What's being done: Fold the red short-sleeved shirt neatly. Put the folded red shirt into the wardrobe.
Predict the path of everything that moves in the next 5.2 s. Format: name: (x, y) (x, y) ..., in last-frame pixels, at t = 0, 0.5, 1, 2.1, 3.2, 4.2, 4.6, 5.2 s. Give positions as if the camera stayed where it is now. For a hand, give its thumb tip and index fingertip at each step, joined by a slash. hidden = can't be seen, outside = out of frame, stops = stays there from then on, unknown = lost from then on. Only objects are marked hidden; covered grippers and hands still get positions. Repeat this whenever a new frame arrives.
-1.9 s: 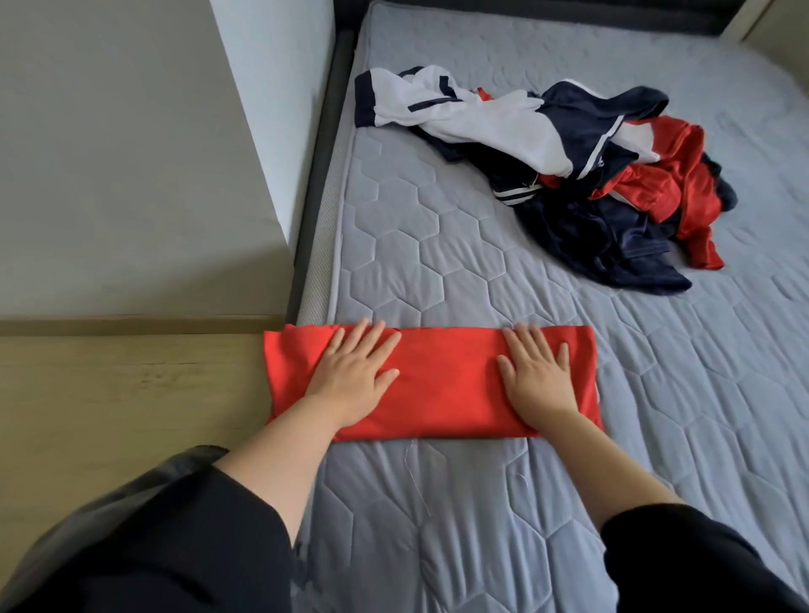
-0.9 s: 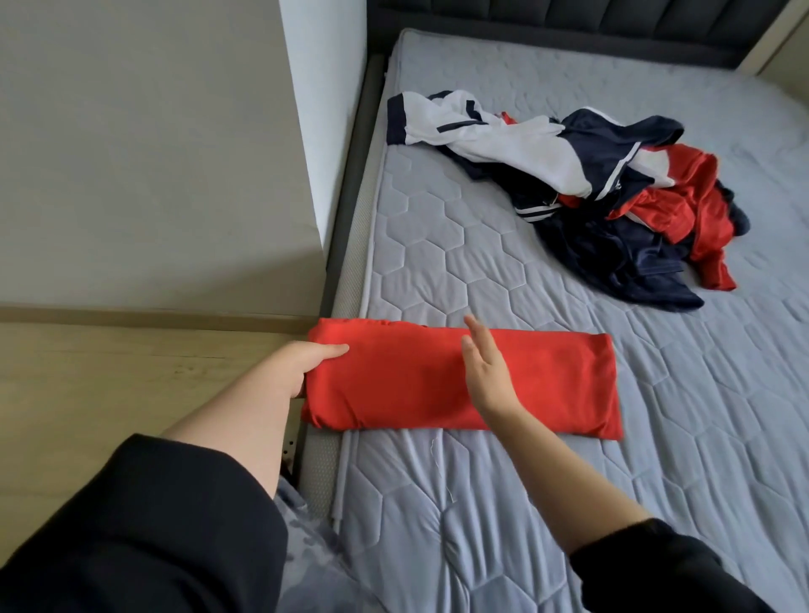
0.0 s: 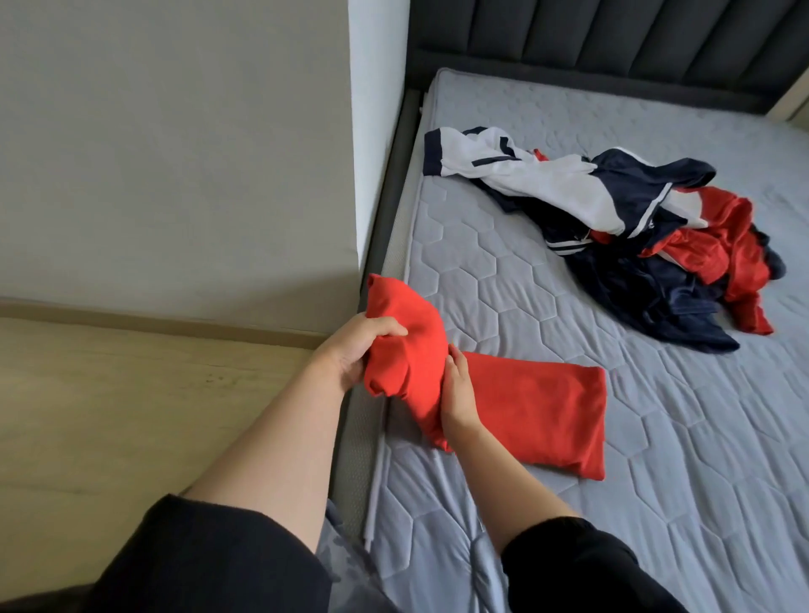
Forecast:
red short-sleeved shirt: (474, 394) (487, 395) (493, 398) (494, 410) (498, 412) (495, 409) (491, 371) (275, 278)
left hand: (403, 335)/(416, 331) (467, 332)/(484, 324) (480, 434)/(484, 402) (456, 404)/(452, 364) (486, 432)/(490, 386) (480, 434)/(484, 388) (460, 367)/(458, 339) (254, 274)/(294, 271)
right hand: (446, 356)/(444, 343) (538, 352)/(520, 351) (532, 405)/(530, 389) (555, 364)/(560, 379) (561, 414)/(577, 438) (547, 411)/(535, 411) (535, 349)/(518, 349) (266, 249)/(253, 250)

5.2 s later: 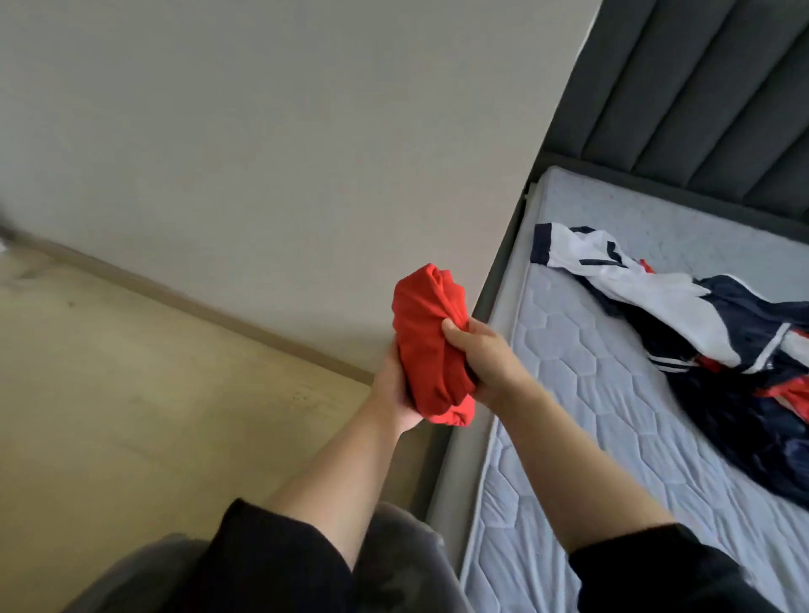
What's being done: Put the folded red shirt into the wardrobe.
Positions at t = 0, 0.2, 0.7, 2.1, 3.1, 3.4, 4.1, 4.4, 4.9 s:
red short-sleeved shirt: (431, 344) (318, 303) (120, 176) hidden hidden hidden hidden hidden hidden
left hand: (411, 335)/(437, 337) (302, 301)/(330, 298) (125, 192)/(163, 179) unknown
right hand: (438, 321)/(430, 321) (319, 286)/(309, 286) (119, 160)/(108, 154) unknown

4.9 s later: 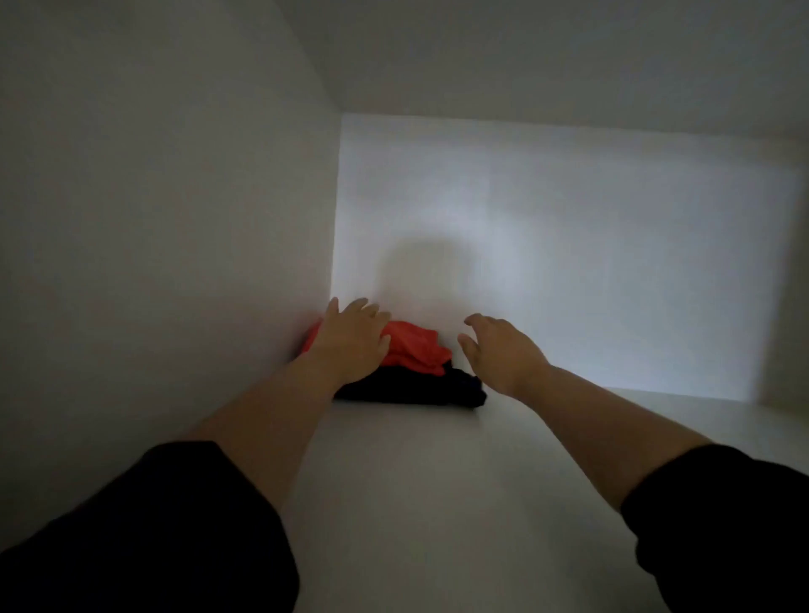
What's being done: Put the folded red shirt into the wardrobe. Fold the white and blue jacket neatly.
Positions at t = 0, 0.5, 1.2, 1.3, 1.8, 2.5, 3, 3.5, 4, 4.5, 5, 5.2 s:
left hand: (387, 332)/(386, 307) outside unknown

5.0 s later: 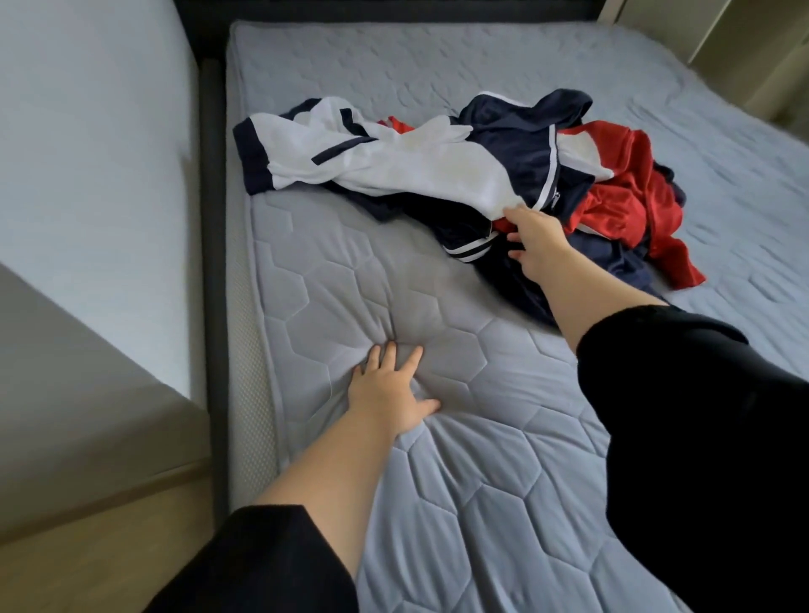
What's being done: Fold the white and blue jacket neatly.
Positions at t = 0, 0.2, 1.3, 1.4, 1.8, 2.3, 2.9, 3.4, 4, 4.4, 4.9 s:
white and navy zip jacket: (436, 168) (437, 167) (434, 397) (436, 396) (427, 398) (431, 379) (437, 401) (424, 399) (425, 389) (399, 401) outside
left hand: (439, 399)/(418, 341) (436, 399)/(417, 344) (366, 579)/(382, 562) (361, 566)/(371, 563) (348, 569)/(352, 529) outside/(402, 537) (299, 553)/(304, 558) (353, 610)/(359, 577) (311, 526)/(343, 532) (139, 435)/(128, 525) unknown
right hand: (500, 213)/(506, 208) (528, 229)/(538, 220) (500, 547)/(500, 550) (501, 544)/(522, 556) outside/(425, 566) (422, 508)/(439, 531) (365, 569)/(369, 543) (463, 402)/(452, 396) (384, 549)/(352, 526) (222, 485)/(213, 466) unknown

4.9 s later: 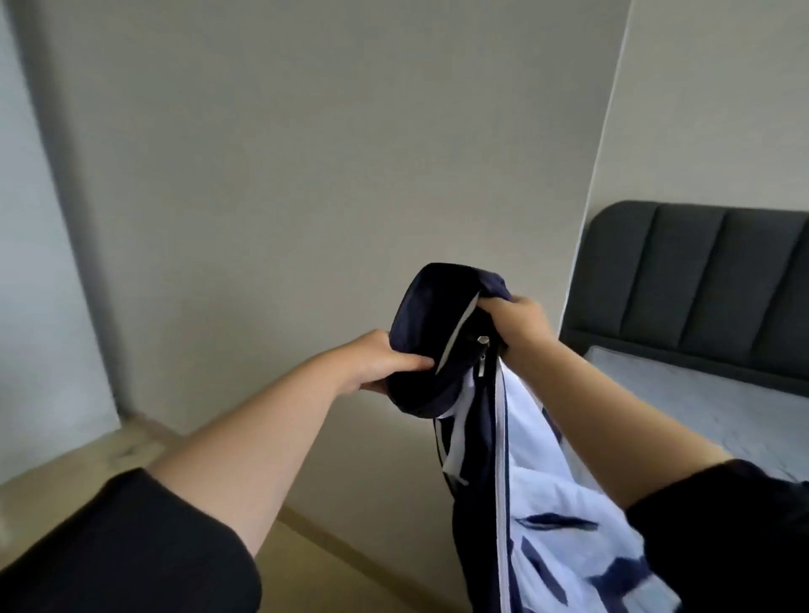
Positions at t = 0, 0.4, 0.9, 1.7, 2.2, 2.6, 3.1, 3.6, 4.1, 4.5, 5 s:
white and navy zip jacket: (518, 474) (256, 386) (108, 525) (108, 535) (190, 516) (170, 487) (196, 525) (200, 540) (210, 546) (226, 510) (275, 488)
left hand: (432, 358)/(431, 353) (247, 161)/(255, 185) (167, 295)/(142, 281) (81, 252)/(64, 255) (26, 253)/(59, 266) (24, 248)/(63, 264) (37, 333)/(70, 362) (91, 354)/(128, 357) (139, 372)/(146, 358) (88, 260)/(165, 300) (148, 383)/(235, 393)
right hand: (472, 310)/(475, 310) (324, 235)/(327, 207) (239, 300)/(251, 301) (237, 313)/(235, 314) (172, 296)/(218, 303) (331, 261)/(326, 265) (323, 311)/(304, 345) (336, 358)/(317, 351) (313, 347)/(312, 347) (274, 278)/(266, 286) (284, 255)/(274, 267)

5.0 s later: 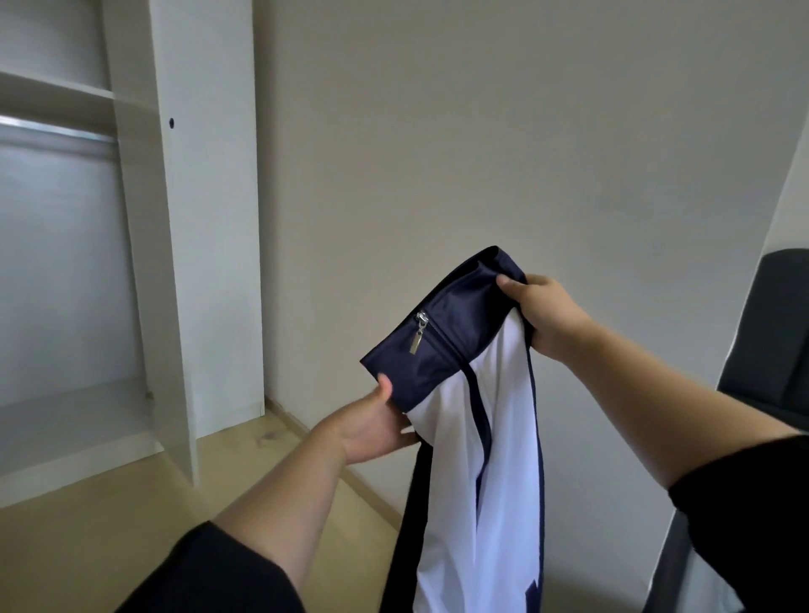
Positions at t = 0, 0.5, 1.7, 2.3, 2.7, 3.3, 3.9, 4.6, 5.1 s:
white and navy zip jacket: (478, 455) (482, 476) (449, 503) (458, 502) (471, 463) (513, 438) outside outside outside
left hand: (400, 360)/(440, 380) (417, 356)/(419, 355) (381, 312)/(374, 333) (400, 361)/(388, 360) (427, 340)/(409, 342) (452, 346)/(449, 354) outside/(785, 239) outside outside
right hand: (494, 279)/(488, 287) (534, 321)/(529, 333) (520, 331)/(544, 348) (535, 362)/(554, 369) (547, 351)/(559, 358) (600, 372)/(605, 369) outside outside outside

